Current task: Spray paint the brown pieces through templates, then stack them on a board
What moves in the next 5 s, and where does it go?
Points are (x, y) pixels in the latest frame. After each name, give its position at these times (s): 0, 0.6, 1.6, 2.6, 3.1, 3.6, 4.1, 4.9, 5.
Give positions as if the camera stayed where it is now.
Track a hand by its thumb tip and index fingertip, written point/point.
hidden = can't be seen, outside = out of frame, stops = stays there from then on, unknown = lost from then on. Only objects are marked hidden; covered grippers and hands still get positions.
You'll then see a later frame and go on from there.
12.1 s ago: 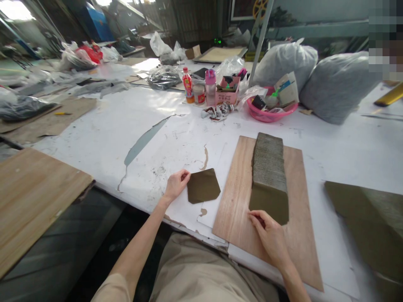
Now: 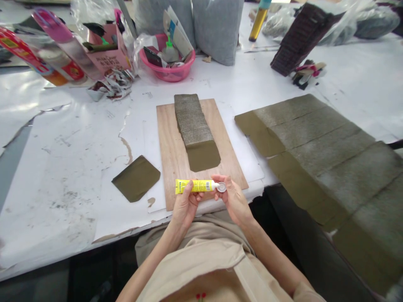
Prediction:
yellow squeeze tube: (195, 186) (204, 184) (211, 182) stops
left hand: (192, 182)/(195, 182) (194, 183)/(201, 182) (214, 202)/(213, 208) (212, 193)/(208, 178) (215, 190)/(214, 174) (212, 189)/(209, 174) stops
right hand: (228, 176)/(213, 178) (213, 187)/(215, 176) (210, 184)/(213, 180) (211, 187)/(212, 184) (209, 189)/(212, 184) (214, 188)/(213, 174) stops

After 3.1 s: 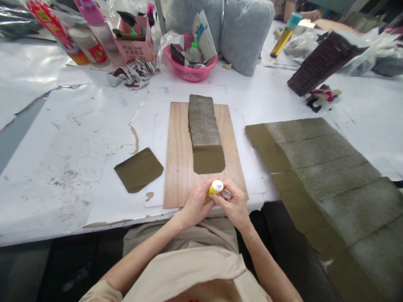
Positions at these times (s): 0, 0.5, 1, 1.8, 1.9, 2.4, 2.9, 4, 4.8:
yellow squeeze tube: (215, 189) (213, 187) (214, 187) (214, 187) (214, 187) (215, 188) (215, 188) (215, 189) (201, 191)
small white tube cap: (227, 195) (230, 198) (229, 201) (229, 201) (230, 201) (232, 199) (233, 200) (238, 199) (233, 201)
left hand: (216, 196)/(218, 180) (213, 195)/(213, 179) (213, 195)/(214, 180) (212, 194)/(214, 180) (213, 194)/(214, 180) (213, 194)/(215, 180) (213, 194)/(216, 182) (214, 195)/(217, 184) (214, 187)/(206, 191)
right hand: (211, 194)/(214, 190) (217, 194)/(218, 180) (218, 195)/(220, 179) (218, 196)/(221, 178) (219, 195)/(220, 178) (221, 194)/(221, 180) (222, 194)/(222, 181) (241, 191)/(232, 186) (233, 187)/(226, 181)

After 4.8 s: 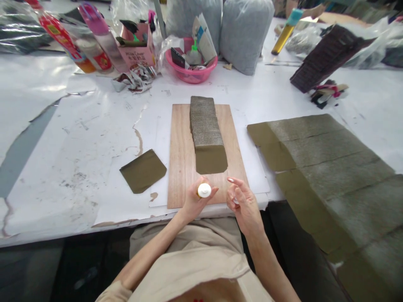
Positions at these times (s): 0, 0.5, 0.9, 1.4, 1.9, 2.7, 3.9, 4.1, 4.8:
yellow squeeze tube: (204, 191) (204, 189) (203, 188) (206, 188) (211, 186) (214, 186) (177, 179) stops
small white tube cap: (236, 200) (234, 204) (226, 208) (220, 211) (226, 205) (232, 206) (234, 196) stops
left hand: (217, 187)/(208, 191) (216, 188)/(208, 191) (215, 186)/(209, 191) (215, 188)/(210, 190) (217, 186)/(213, 189) (221, 185)/(215, 188) (191, 171)/(185, 179) stops
right hand: (235, 187)/(228, 181) (232, 188)/(226, 182) (225, 195)/(214, 182) (218, 199)/(208, 184) (215, 202)/(216, 180) (225, 200)/(220, 187) (235, 184)/(226, 182) stops

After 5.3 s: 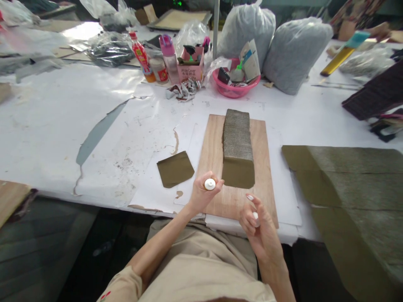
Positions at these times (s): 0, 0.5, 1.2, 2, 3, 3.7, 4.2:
yellow squeeze tube: (210, 185) (210, 183) (211, 184) (200, 180) (216, 193) (238, 196) (240, 194)
left hand: (222, 181)/(214, 188) (224, 181)/(216, 186) (221, 179)/(222, 184) (211, 182)/(212, 174) (228, 200)/(228, 170) (247, 211)/(238, 169) (245, 205)/(240, 173)
right hand: (259, 203)/(248, 197) (257, 202)/(246, 196) (255, 202)/(244, 196) (253, 202)/(244, 196) (232, 185)/(234, 173) unknown

